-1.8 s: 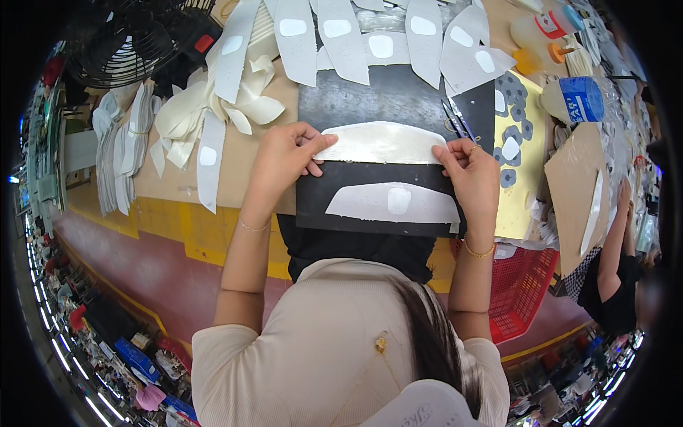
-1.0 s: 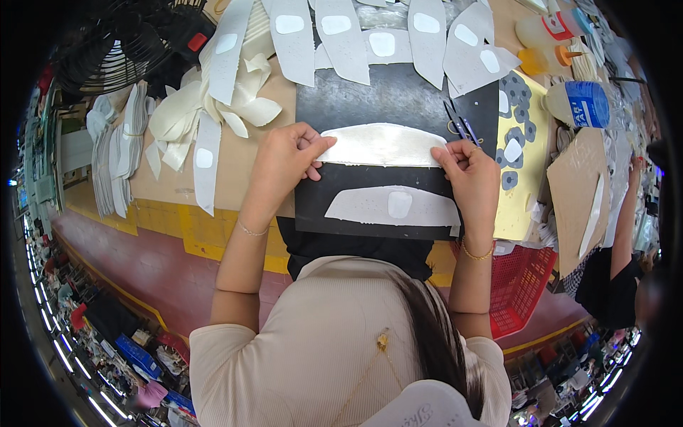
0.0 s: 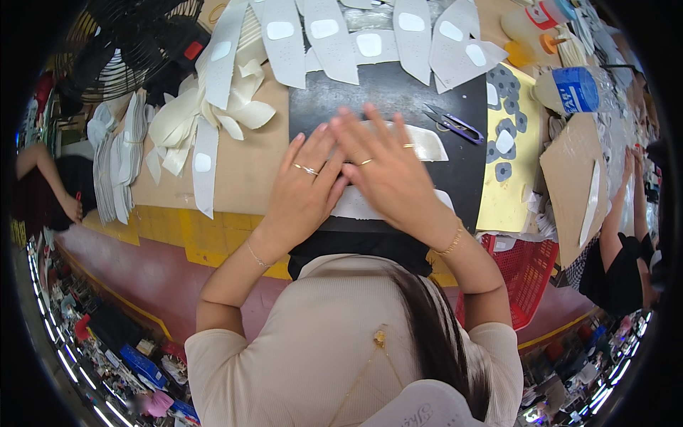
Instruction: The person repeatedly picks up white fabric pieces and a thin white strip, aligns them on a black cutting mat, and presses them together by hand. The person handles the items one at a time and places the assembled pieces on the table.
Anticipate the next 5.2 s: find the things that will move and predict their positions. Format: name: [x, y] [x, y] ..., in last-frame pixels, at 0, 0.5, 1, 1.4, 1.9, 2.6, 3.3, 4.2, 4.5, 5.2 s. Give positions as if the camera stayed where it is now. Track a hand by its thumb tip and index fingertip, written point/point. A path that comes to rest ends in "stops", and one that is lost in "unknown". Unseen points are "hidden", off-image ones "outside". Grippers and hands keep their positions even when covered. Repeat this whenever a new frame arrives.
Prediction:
cream curved strip: [386, 141] [386, 141] [386, 141] [462, 161] [592, 201] stops
white fabric piece with patch: hidden hidden hidden [461, 160] [590, 198] hidden hidden hidden hidden hidden
cream curved strip: hidden hidden hidden [240, 88] [358, 114] [397, 175] [383, 198] stops
left hand: [347, 179]/[346, 145] [344, 187]/[341, 140] [253, 129]/[241, 102] [240, 107]/[230, 102] [343, 199]/[322, 182] [346, 189]/[345, 148] [338, 203]/[323, 167] [338, 202]/[321, 159] [337, 201]/[321, 161] [346, 233]/[359, 198]
right hand: [351, 168]/[345, 122] [406, 188]/[415, 138] [429, 164]/[449, 147] [513, 196]/[523, 194] [585, 225]/[597, 230] [453, 179]/[456, 160] [436, 200]/[442, 202] [438, 199]/[444, 201] [436, 200]/[446, 200] [346, 241]/[349, 185]

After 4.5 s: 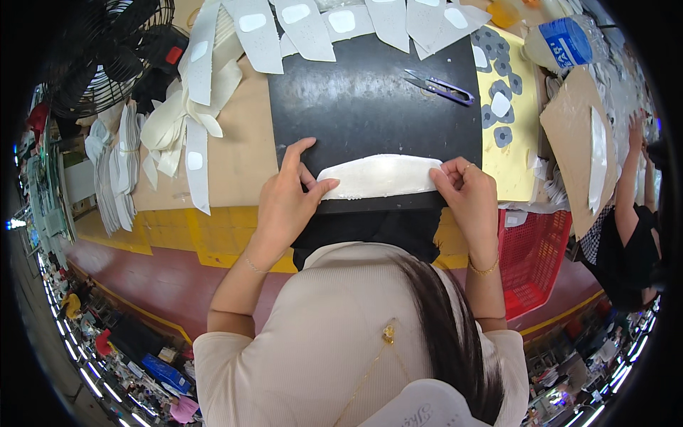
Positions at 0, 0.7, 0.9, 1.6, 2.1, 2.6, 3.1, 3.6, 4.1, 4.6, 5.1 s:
cream curved strip: [381, 176] [383, 171] [383, 171] [383, 171] [379, 172] [580, 139] [597, 161] stops
white fabric piece with patch: hidden hidden hidden hidden [375, 174] [587, 142] hidden hidden hidden hidden hidden
cream curved strip: hidden hidden hidden hidden [218, 91] [244, 140] [396, 115] [402, 136] [364, 153] [365, 171] [366, 227]
white fabric piece with patch: [200, 51] [200, 51] [200, 51] [200, 51] [200, 51] [200, 51] [200, 51] [200, 51] [200, 43] outside [382, 136]
left hand: [331, 183]/[309, 144] [345, 216]/[353, 178] [342, 218]/[353, 180] [235, 155]/[214, 135] [222, 110]/[189, 97] [204, 150]/[206, 145] [339, 146]/[337, 135] [233, 112]/[247, 104] [188, 99]/[201, 86] [147, 34]/outside [310, 148]/[304, 141]
right hand: [435, 173]/[445, 172] [343, 223]/[339, 165] [389, 217]/[400, 159] [428, 186]/[449, 149] [429, 179]/[441, 157] [610, 214]/[613, 202] [509, 161]/[574, 137] [458, 141]/[454, 134] [414, 147]/[409, 139] [403, 161]/[394, 160] [393, 212]/[388, 205]

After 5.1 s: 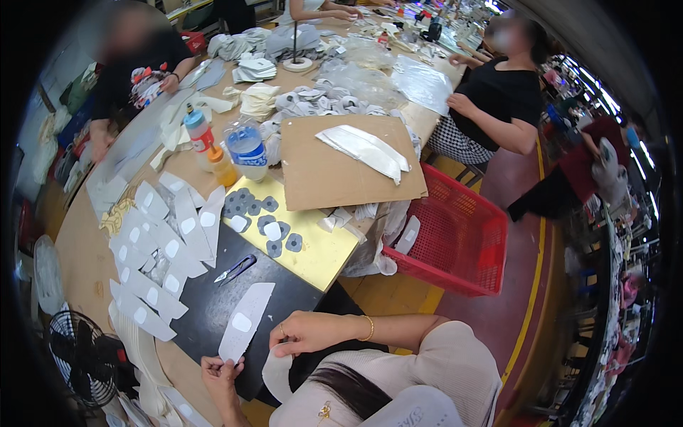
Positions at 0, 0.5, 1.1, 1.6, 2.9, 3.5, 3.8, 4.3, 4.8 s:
cream curved strip: [276, 374] [260, 365] [251, 349] [258, 346] [272, 326] stops
left hand: [228, 359]/[222, 358] [228, 371]/[206, 358] [232, 371]/[235, 371] [230, 374]/[236, 374] [238, 362]/[246, 377] [241, 362]/[245, 377] [239, 362]/[245, 377] [238, 361]/[244, 376] [231, 376]/[226, 380]
right hand: [277, 354]/[278, 352] [266, 337]/[256, 337] [262, 322]/[256, 320] [266, 320]/[268, 319] [269, 299]/[279, 295] [269, 299]/[279, 295] [269, 300]/[277, 296] [269, 300]/[277, 296] [254, 328]/[233, 312]

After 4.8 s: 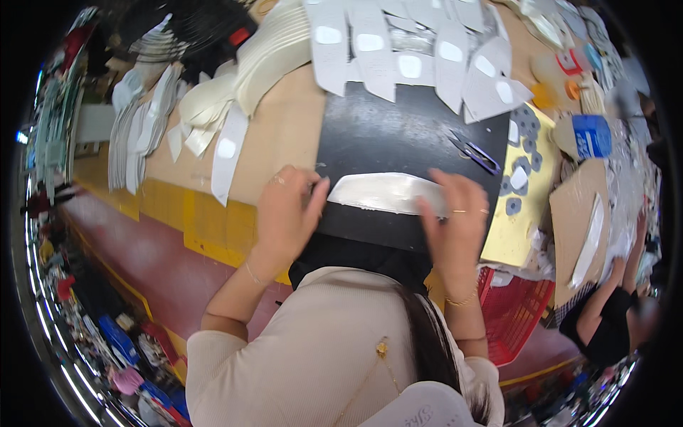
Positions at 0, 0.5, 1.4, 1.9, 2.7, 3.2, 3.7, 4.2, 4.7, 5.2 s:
cream curved strip: [386, 193] [386, 193] [394, 192] [514, 210] [591, 239] stops
white fabric piece with patch: hidden hidden [390, 195] [528, 218] hidden hidden hidden hidden hidden hidden
white fabric piece with patch: [227, 151] [227, 151] [229, 152] [269, 216] [410, 189] stops
small bunch of cream strips: hidden hidden hidden hidden hidden hidden [286, 118] [308, 108] [319, 119] [344, 138]
cream curved strip: hidden hidden hidden hidden hidden hidden [282, 121] [292, 114] [293, 123] [278, 153]
left hand: [326, 189]/[313, 183] [360, 236]/[364, 190] [223, 190]/[209, 180] [221, 195]/[227, 162] [250, 120]/[233, 106] [256, 99]/[237, 96] [263, 149]/[255, 150] [300, 173]/[296, 157] [301, 172]/[291, 133] [237, 178]/[234, 154]
right hand: [419, 203]/[436, 173] [400, 233]/[422, 183] [445, 216]/[452, 208] [565, 247]/[567, 237] unknown

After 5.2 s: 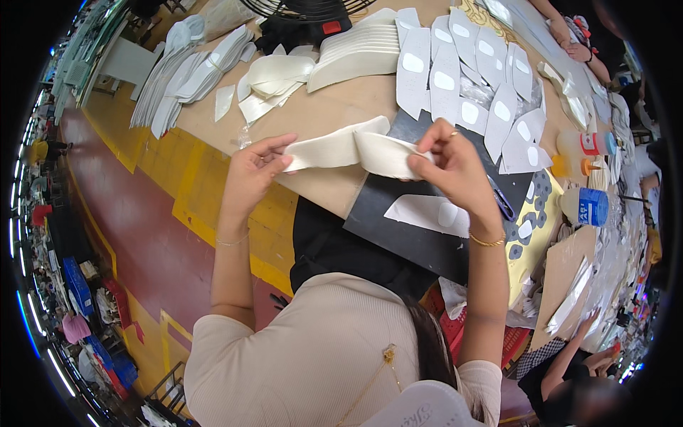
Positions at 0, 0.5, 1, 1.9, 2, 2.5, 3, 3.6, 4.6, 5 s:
small bunch of cream strips: [390, 155] [479, 57] [315, 112] stops
cream curved strip: [333, 147] [289, 165] [304, 183] [427, 173] [426, 174] [427, 167] [432, 176] [433, 176] [438, 178] [440, 181]
cream curved strip: [333, 147] [289, 165] [304, 183] [428, 175] [428, 175] [429, 168] [433, 177] [435, 178] [440, 180] [442, 182]
left hand: [286, 157]/[289, 133] [250, 182]/[253, 168] [287, 206]/[288, 178] [385, 212]/[416, 178] [390, 217]/[416, 178] [392, 207]/[420, 175] [394, 214]/[418, 180] [397, 212]/[419, 178] [399, 210]/[432, 183] [409, 218]/[425, 182]
right hand: [414, 155]/[422, 149] [490, 59]/[483, 29] [320, 118]/[319, 95] [421, 189]/[421, 190] [421, 191]/[421, 190] [425, 189]/[428, 187] [426, 192]/[424, 190] [429, 189]/[427, 190] [436, 193]/[436, 195] [435, 193]/[437, 195]

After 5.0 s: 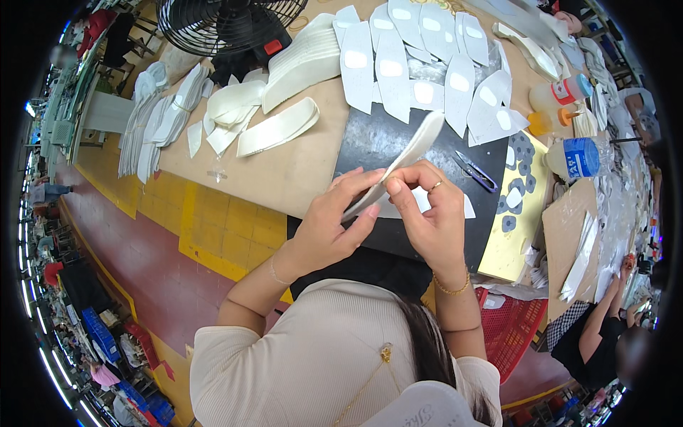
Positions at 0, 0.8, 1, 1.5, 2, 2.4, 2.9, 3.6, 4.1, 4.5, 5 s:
cream curved strip: [395, 169] [393, 166] [392, 163] [392, 162] [404, 170] [405, 168] [393, 148] [328, 98] [379, 176] [335, 160] [402, 155]
cream curved strip: [397, 170] [396, 167] [394, 164] [400, 171] [408, 177] [410, 175] [408, 170] [325, 78] [426, 156] [522, 174] [516, 219]
small piece of clear tape: hidden hidden hidden hidden hidden hidden hidden [539, 233] [445, 188] hidden hidden
left hand: [373, 212]/[379, 173] [376, 185]/[377, 176] [376, 185]/[379, 175] [376, 174]/[378, 167] [389, 185]/[392, 177] [391, 182]/[396, 175] [366, 164]/[381, 149] [302, 93]/[299, 70] [388, 166]/[382, 133] [330, 146]/[332, 126] [384, 146]/[368, 159]
right hand: [390, 182]/[395, 184] [387, 187]/[393, 187] [388, 185]/[394, 184] [403, 183]/[410, 182] [402, 184]/[413, 185] [409, 177]/[415, 180] [431, 185]/[441, 188] [537, 227]/[557, 217] [456, 176]/[450, 165] [539, 183]/[556, 173] [546, 225]/[552, 218]

